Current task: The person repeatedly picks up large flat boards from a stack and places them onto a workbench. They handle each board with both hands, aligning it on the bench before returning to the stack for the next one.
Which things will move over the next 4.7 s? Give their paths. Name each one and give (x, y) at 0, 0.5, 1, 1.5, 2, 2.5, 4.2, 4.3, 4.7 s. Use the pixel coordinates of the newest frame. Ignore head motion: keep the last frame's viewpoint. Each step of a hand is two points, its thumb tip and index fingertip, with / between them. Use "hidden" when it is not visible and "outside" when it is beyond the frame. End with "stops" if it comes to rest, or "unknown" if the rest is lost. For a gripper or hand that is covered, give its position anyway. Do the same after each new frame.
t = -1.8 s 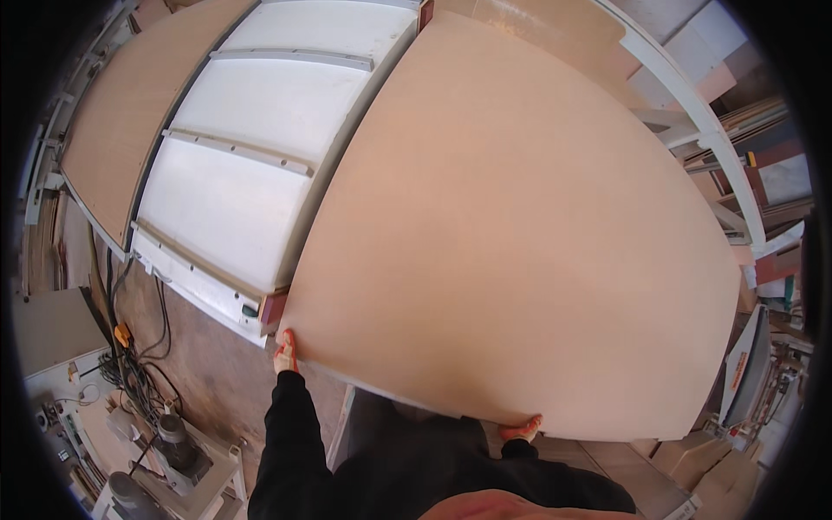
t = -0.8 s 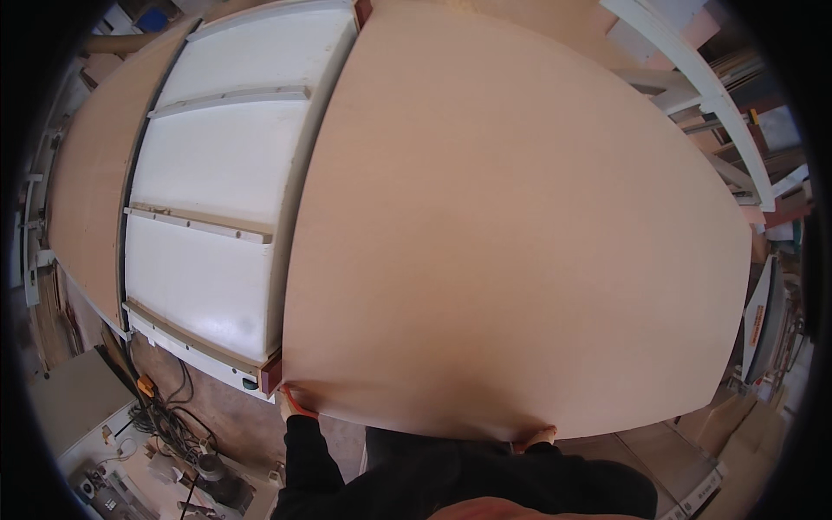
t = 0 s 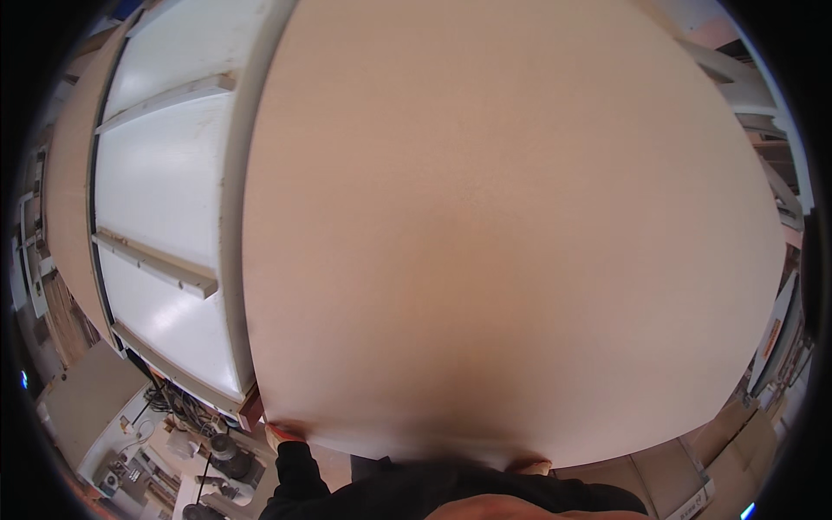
large tan wooden board: (520, 214) (528, 287) (476, 381) (451, 408) (554, 352) (575, 346) (706, 344) (708, 346) (713, 352)
left hand: (266, 415)/(274, 416) (297, 397)/(299, 395) (358, 421)/(378, 426) (365, 404)/(388, 407) (355, 416)/(364, 420) (485, 397)/(455, 371) (648, 392)/(653, 366) (643, 393)/(655, 367) (637, 404)/(627, 392)
right hand: (541, 449)/(524, 444) (550, 435)/(533, 440) (536, 433)/(534, 442) (461, 466)/(475, 458) (552, 464)/(548, 464) (558, 475)/(548, 476) (654, 404)/(656, 403) (663, 405)/(658, 403) (675, 423)/(667, 425)

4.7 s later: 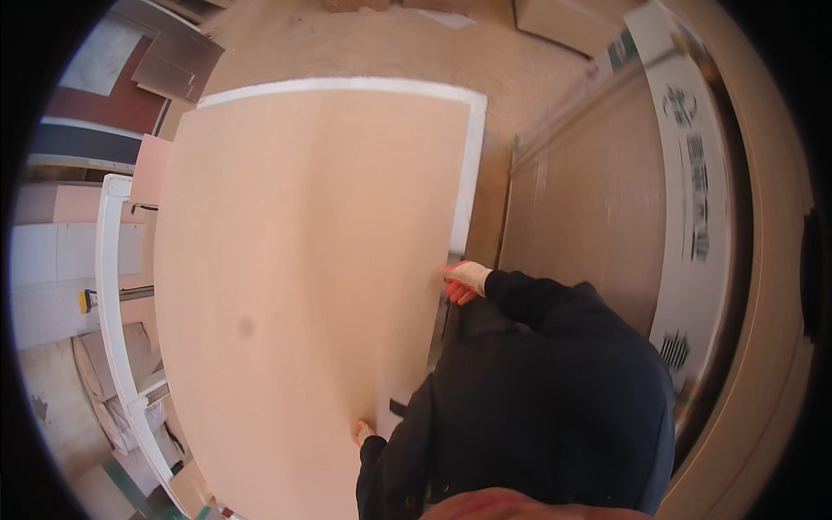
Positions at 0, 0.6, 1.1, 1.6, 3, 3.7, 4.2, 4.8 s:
large tan wooden board: (286, 325) (288, 322) (290, 311) (299, 297) (256, 238) (246, 230) (255, 222) (313, 191)
left hand: (363, 412)/(347, 428) (420, 376)/(438, 352) (437, 369)/(439, 346) (437, 375)/(444, 360) (334, 272)/(322, 284) (355, 188)/(334, 201) (357, 159)/(351, 177) (365, 119)/(344, 105)
right hand: (439, 272)/(446, 284) (462, 143)/(452, 154) (486, 147)/(485, 159) (494, 152)/(492, 163) (379, 115)/(385, 114) (320, 119)/(306, 121) (317, 125)/(302, 128) (278, 110)/(304, 105)

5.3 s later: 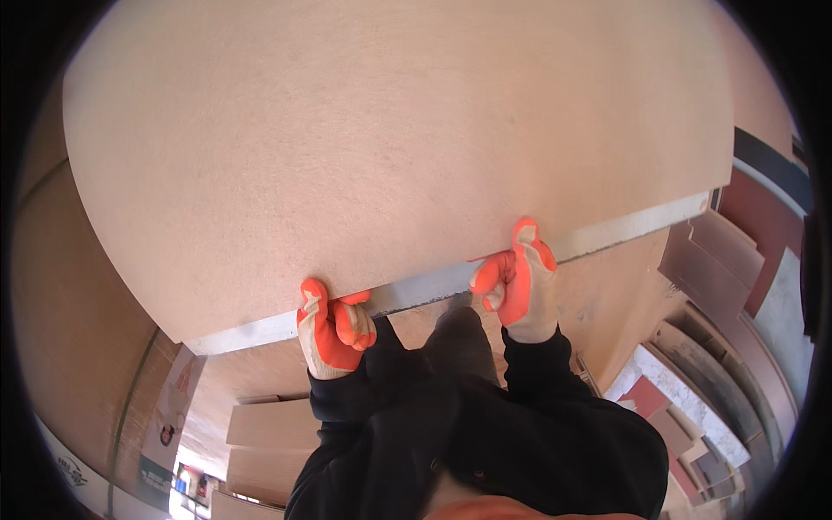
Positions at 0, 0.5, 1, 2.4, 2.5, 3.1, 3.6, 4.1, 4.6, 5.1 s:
large tan wooden board: (377, 84) (257, 30) hidden hidden hidden hidden hidden hidden hidden hidden
left hand: (297, 285)/(358, 301) (352, 247)/(390, 248) (164, 425)/(162, 410) outside outside unknown
right hand: (534, 224)/(500, 256) (545, 183)/(517, 192) (489, 157)/(448, 186) unknown

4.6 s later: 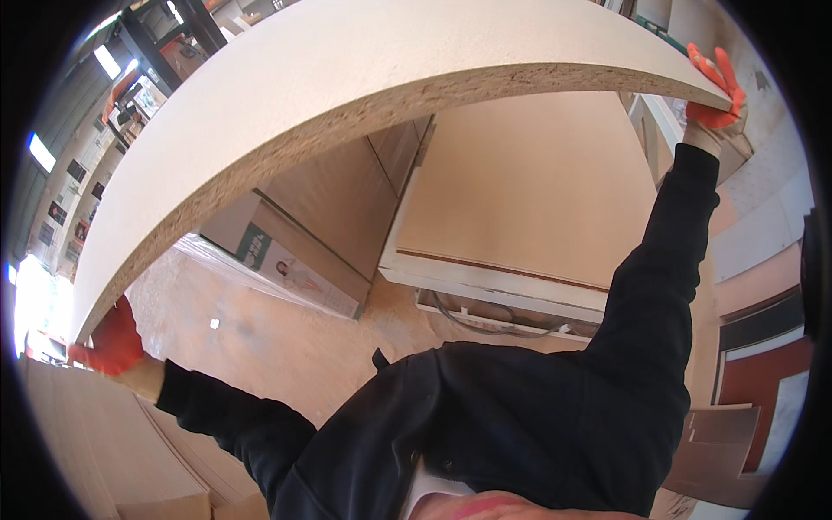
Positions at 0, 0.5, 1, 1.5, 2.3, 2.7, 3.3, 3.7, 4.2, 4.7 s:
large tan wooden board: (338, 52) (383, 108) (339, 145) (348, 195) (526, 175) (550, 159) (523, 157) (556, 157) (562, 165) (265, 100)
left hand: (67, 354)/(75, 291) (88, 333)/(98, 309) (126, 362)/(128, 341) (132, 365)/(134, 351) (295, 281)/(307, 277) (360, 308)/(374, 310) (357, 291)/(368, 301) (389, 253)/(402, 271) (393, 245)/(403, 252) (264, 262)/(254, 265)
right hand: (744, 96)/(713, 52) (702, 138)/(683, 107) (584, 217)/(560, 202) (541, 306)/(522, 295) (630, 368)/(620, 362) (647, 366)/(641, 367) (626, 365)/(623, 370) (637, 313)/(643, 328) (634, 297)/(638, 306) (598, 267)/(596, 273)

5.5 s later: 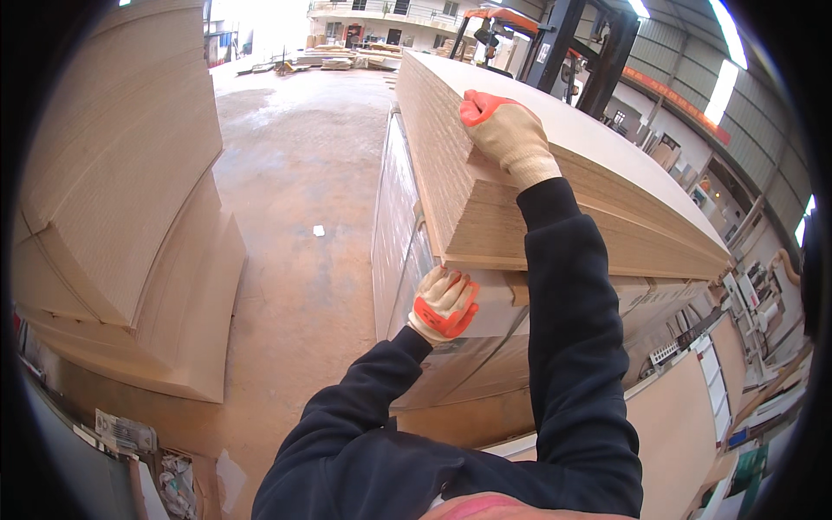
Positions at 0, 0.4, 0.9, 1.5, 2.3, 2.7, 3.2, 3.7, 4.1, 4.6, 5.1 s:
large tan wooden board: (566, 130) (582, 135) (664, 225) (700, 292) (675, 482) (662, 489) (574, 496) (584, 511) outside outside (613, 519)
left hand: (474, 305)/(476, 286) (471, 305)/(473, 287) (680, 322)/(716, 288) (696, 442)/(729, 427) outside/(330, 501) (276, 442)/(299, 413) (239, 343)/(259, 325) (402, 349)/(417, 334) (420, 492)/(416, 498) (426, 421)/(429, 426) (415, 421)/(414, 420)
right hand: (464, 101)/(471, 96) (580, 187)/(580, 166) (736, 428)/(753, 403) unknown

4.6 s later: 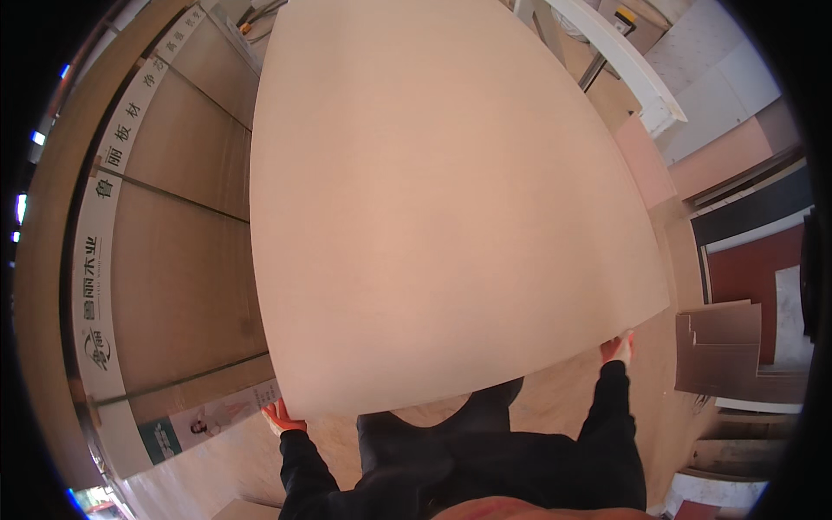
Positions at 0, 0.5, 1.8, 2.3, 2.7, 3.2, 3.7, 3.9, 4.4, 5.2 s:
large tan wooden board: (429, 175) (332, 185) (422, 159) (181, 160) stops
left hand: (260, 406)/(273, 392) (267, 410)/(277, 399) (245, 338)/(257, 328) (205, 425)/(199, 421) (112, 439)/(103, 439) (114, 441)/(106, 443) (123, 450)/(114, 449) (115, 454)/(109, 452) unknown
right hand: (632, 327)/(621, 320) (599, 339)/(603, 348) (571, 268)/(586, 283) (547, 246)/(544, 250) (152, 359)/(159, 350) unknown

